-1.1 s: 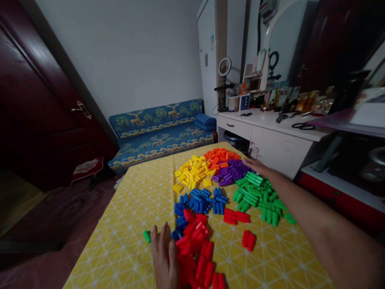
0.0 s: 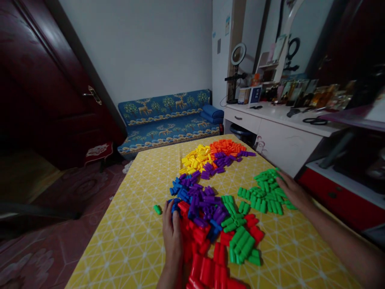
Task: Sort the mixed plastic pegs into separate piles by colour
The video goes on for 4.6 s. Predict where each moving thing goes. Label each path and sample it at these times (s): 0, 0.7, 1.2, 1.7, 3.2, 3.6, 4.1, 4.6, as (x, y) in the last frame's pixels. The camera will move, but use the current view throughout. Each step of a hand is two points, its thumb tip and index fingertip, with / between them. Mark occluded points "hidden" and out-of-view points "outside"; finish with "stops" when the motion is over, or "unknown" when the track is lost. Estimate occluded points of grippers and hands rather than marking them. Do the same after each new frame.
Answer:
red plastic pegs: (202, 253) (203, 262) (203, 262) (198, 235) (196, 201) stops
green plastic pegs: (262, 201) (229, 227) (224, 219) (210, 189) (217, 202) (215, 196) stops
blue plastic pegs: (182, 191) (175, 191) (165, 186) stops
purple plastic pegs: (206, 201) (193, 201) (193, 214) (189, 193) (215, 172) stops
yellow plastic pegs: (197, 159) (197, 159) (197, 159) (197, 159) (196, 164) (196, 168) stops
orange plastic pegs: (227, 148) (227, 148) (227, 148) (227, 148) (227, 148) (224, 147) (224, 156) (217, 167)
right hand: (277, 177)/(275, 171) (194, 189)/(197, 179) outside/(253, 252) (210, 225)/(211, 197) (215, 191)/(204, 176) (215, 154)/(217, 149) (228, 145)/(228, 145) (219, 162)/(214, 162)

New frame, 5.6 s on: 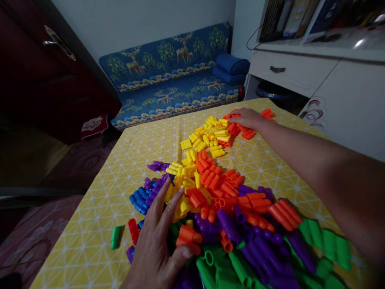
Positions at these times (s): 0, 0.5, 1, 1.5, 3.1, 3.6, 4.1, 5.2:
green plastic pegs: (241, 269) (241, 269) (241, 269) (241, 269) (241, 269) outside (258, 287) (220, 276)
purple plastic pegs: (259, 245) (259, 245) (259, 245) (259, 245) (259, 245) outside (265, 234) hidden
yellow plastic pegs: (196, 157) (196, 157) (191, 163) (188, 176) (182, 197) outside (177, 261) (156, 183)
orange plastic pegs: (226, 181) (234, 187) (234, 187) (229, 186) (221, 190) outside (212, 200) (212, 200)
left hand: (190, 247)/(180, 194) (188, 247)/(177, 194) (178, 219)/(170, 182) unknown
right hand: (227, 120)/(230, 117) (242, 121)/(232, 125) (209, 119)/(207, 118) (185, 141)/(181, 138) (206, 176)/(202, 159) outside outside/(287, 245) outside

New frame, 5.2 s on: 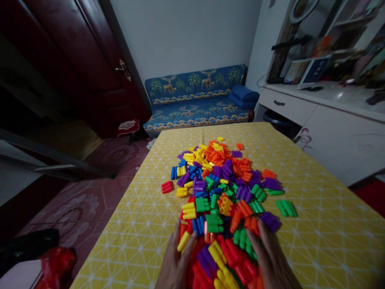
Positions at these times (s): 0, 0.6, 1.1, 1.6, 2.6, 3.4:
red plastic pegs: (226, 261) (211, 212) (214, 230) (184, 219) (209, 229) (205, 235)
green plastic pegs: (226, 209) (221, 192) (217, 207) (203, 216) (220, 212) (225, 215)
blue plastic pegs: (189, 175) (189, 175) (203, 169) (207, 183) stops
purple plastic pegs: (235, 181) (235, 181) (238, 190) (245, 197) stops
left hand: (200, 277)/(192, 238) (184, 174)/(182, 162) (202, 177)/(201, 163) (182, 144)/(178, 143) (209, 277)/(224, 258) (192, 190)/(203, 186)
right hand: (242, 267)/(249, 231) (257, 164)/(256, 160) (233, 165)/(224, 159) (231, 137)/(233, 136) (236, 265)/(218, 257) outside/(312, 288)

